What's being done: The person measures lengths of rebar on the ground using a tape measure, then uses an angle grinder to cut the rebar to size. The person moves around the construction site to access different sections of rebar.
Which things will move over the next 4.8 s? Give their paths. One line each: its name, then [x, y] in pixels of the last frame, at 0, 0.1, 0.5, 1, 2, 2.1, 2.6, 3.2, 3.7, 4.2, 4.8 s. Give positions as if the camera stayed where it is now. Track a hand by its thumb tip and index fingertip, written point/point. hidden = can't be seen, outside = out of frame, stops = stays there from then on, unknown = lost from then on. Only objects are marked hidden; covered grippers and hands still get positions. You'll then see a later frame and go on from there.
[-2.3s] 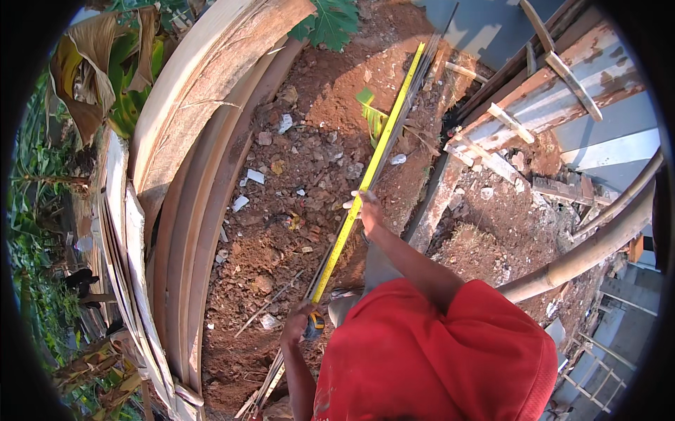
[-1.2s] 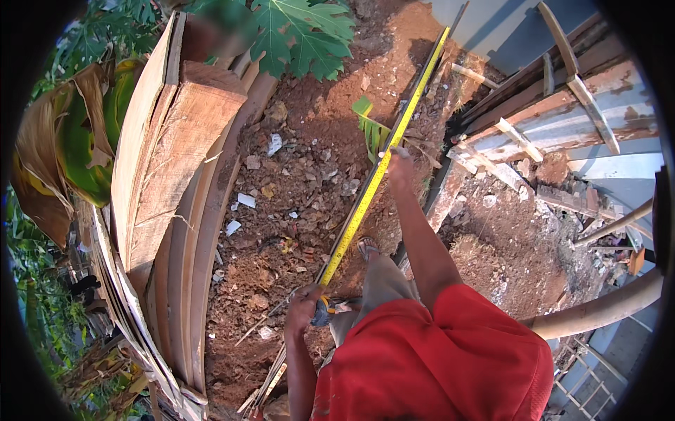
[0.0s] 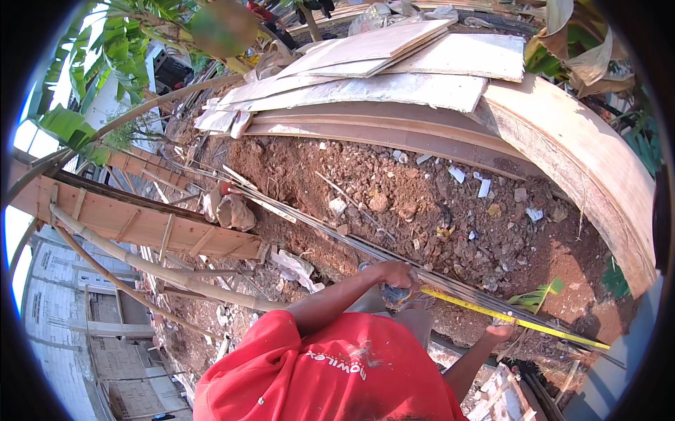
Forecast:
yellow tape measure: [397, 292] [397, 284] [385, 260] [346, 225] [294, 204] [292, 207] [283, 204] [264, 188] [249, 181] [238, 176] [222, 177]
left hand: [415, 288]/[408, 287] [412, 283]/[407, 281] [385, 260]/[383, 258] [324, 226]/[322, 225] [261, 212]/[261, 207] [261, 213]/[261, 208] [254, 209]/[255, 205] [234, 190]/[236, 188] [227, 182]/[228, 179] [215, 173]/[219, 170] [212, 172]/[216, 171]
right hand: [511, 318]/[515, 313] [508, 315]/[516, 308] [508, 301]/[508, 298] [461, 276]/[470, 275] [417, 227]/[418, 231] [411, 223]/[410, 226] [378, 203]/[376, 206] [341, 187]/[340, 191] [321, 184]/[319, 187] [290, 187]/[289, 189] [253, 182]/[253, 185]

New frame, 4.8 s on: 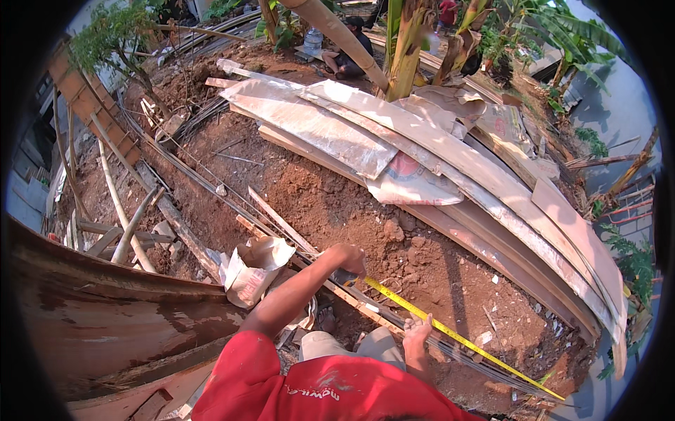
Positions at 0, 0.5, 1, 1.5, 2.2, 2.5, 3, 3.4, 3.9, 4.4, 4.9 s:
yellow tape measure: [345, 275] [340, 273] [352, 268] [353, 271] [349, 281] [346, 283] [351, 283] [350, 282] [366, 275] stops
open paper cement bag: [256, 268] [256, 268] [256, 268] [260, 263] [256, 253] [346, 139] [497, 143] stops
crumpled paper cement bag: [298, 314] [298, 314] [298, 314] [298, 314] [298, 314] [298, 314] [298, 314] [283, 291] [281, 288] [260, 255] [278, 187]
left hand: [362, 278]/[356, 269] [356, 282]/[345, 275] [363, 264]/[352, 268] [261, 255]/[247, 256] [255, 217]/[252, 216] [344, 128]/[347, 127] [441, 181]/[437, 170] [286, 304]/[278, 302] [277, 294]/[270, 289] [243, 259]/[239, 258] [284, 150]/[280, 148]
right hand: [433, 315]/[419, 314] [370, 289]/[361, 283] [366, 275]/[358, 271] [365, 276]/[356, 271] [364, 285]/[356, 280] [361, 287]/[354, 281] [362, 285]/[355, 277] [362, 286]/[354, 280] [369, 280]/[362, 276] [369, 280]/[362, 275] [367, 273]/[360, 268]

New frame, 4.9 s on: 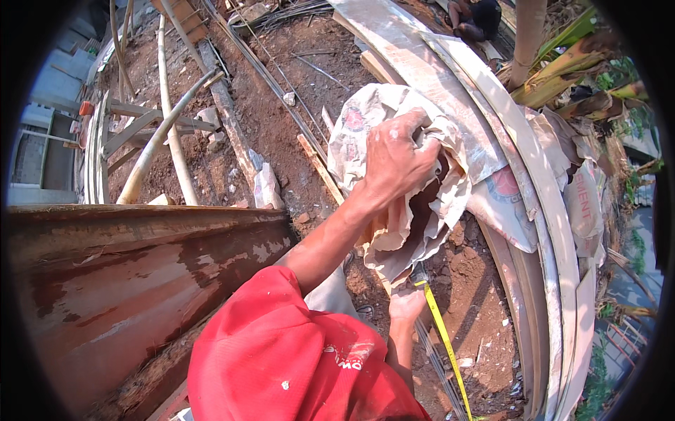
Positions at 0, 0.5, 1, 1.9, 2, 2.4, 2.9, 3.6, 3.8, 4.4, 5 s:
yellow tape measure: [419, 276] [421, 247] [407, 246] [423, 252] [422, 248] [436, 237] [442, 210] [390, 107] [374, 96] [342, 65] [317, 62]
crumpled paper cement bag: [401, 179] [611, 216] hidden hidden hidden hidden hidden hidden hidden hidden hidden
left hand: [433, 138]/[425, 128] [597, 211]/[602, 197] [408, 215]/[408, 212] [288, 227]/[278, 228] [284, 228]/[275, 230] [275, 186]/[271, 186] [207, 127]/[204, 128] [171, 139]/[167, 140] [172, 138]/[166, 138] [182, 146]/[166, 145] [171, 118]/[163, 126]
right hand: [423, 279]/[419, 271] [433, 269]/[428, 259] [413, 266]/[413, 254] [426, 265]/[423, 256] [425, 260]/[422, 252] [435, 248]/[431, 240] [451, 216]/[438, 207] [396, 116]/[384, 107] [383, 107]/[367, 97] [349, 73]/[338, 66] [326, 70]/[315, 62]

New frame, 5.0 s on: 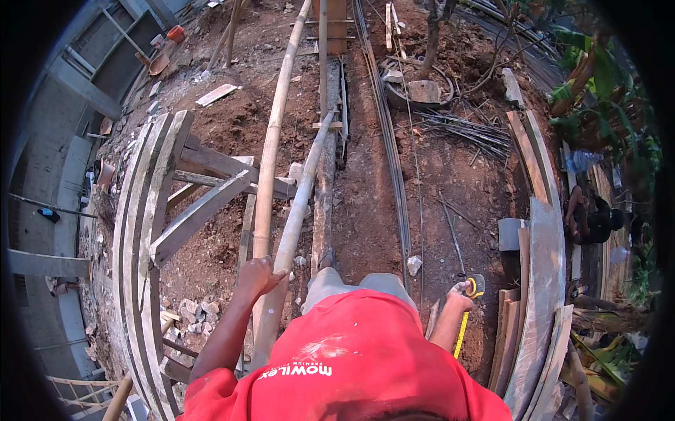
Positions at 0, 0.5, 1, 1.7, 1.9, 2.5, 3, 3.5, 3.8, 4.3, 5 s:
yellow tape measure: [475, 285] [444, 271] [433, 254] [424, 197] [424, 192] [409, 148] [406, 122] [398, 110] [390, 105] [385, 112] [381, 114]
left hand: [286, 272]/[265, 264] [359, 96]/[353, 98] [315, 165]/[313, 170] [407, 76]/[405, 77] [436, 96]/[434, 96] [414, 167]/[410, 166] [414, 129]/[409, 132] [405, 116]/[401, 120] [396, 112]/[393, 114] [391, 121]/[389, 121] [386, 124]/[384, 123]
right hand: [475, 305]/[473, 285] [451, 280]/[449, 270] [444, 259]/[444, 253] [426, 208]/[427, 203] [424, 203]/[426, 197] [411, 156]/[409, 158] [406, 129]/[405, 127] [401, 116]/[399, 116] [396, 121]/[394, 122] [383, 134]/[382, 136] [380, 141]/[376, 140]

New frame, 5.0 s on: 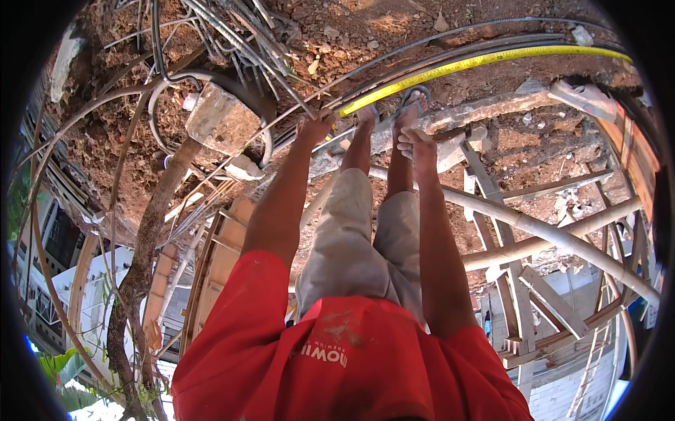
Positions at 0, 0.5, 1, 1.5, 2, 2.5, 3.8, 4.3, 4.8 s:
yellow tape measure: [327, 132] [339, 129] [349, 140] [361, 141] [364, 140] [368, 141] [364, 145] [349, 145] [344, 134]
long thin rebar rod: [385, 56] [385, 56] [375, 77] [388, 96] [392, 119] [409, 109] [406, 104] [401, 93] hidden
left hand: [341, 115]/[332, 113] [349, 118]/[341, 113] [360, 129]/[354, 122] [367, 135]/[359, 129] [368, 134]/[357, 129] [372, 133]/[359, 130] [371, 137]/[366, 134] [354, 134]/[351, 127] [349, 127]/[345, 128]
right hand: [409, 129]/[404, 131] [370, 56]/[378, 60] [378, 69]/[375, 69] [392, 88]/[392, 88] [408, 106]/[402, 105] [400, 106]/[397, 105] [404, 96]/[404, 102] [389, 91]/[392, 93] [481, 81]/[480, 84]

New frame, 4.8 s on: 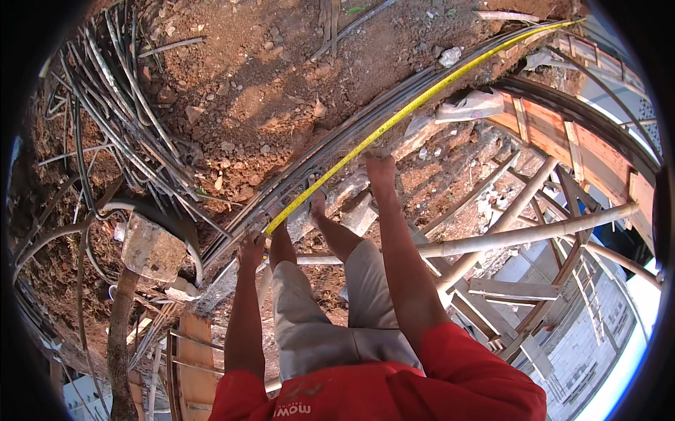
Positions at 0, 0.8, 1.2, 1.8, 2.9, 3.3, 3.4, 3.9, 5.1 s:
yellow tape measure: [260, 242] [257, 253] [255, 251] [261, 249] [246, 273] [238, 266] [234, 263] [219, 261] [212, 283]
small pale stone: [450, 57] [446, 55] [443, 53] [438, 53] [218, 90] stops
left hand: [263, 235]/[260, 236] [259, 239]/[252, 239] [258, 238]/[252, 238] [265, 240]/[257, 241] [255, 267]/[250, 260] [250, 262]/[239, 260] [245, 257]/[236, 253] [232, 246]/[227, 244] [226, 263]/[223, 266]
right hand: [364, 151]/[364, 153] [440, 59]/[451, 51] [444, 59]/[452, 46] [424, 59]/[442, 43] [434, 244]/[431, 247] [425, 255]/[421, 257] [421, 257]/[416, 257] [423, 287]/[423, 286] [364, 331]/[361, 327]

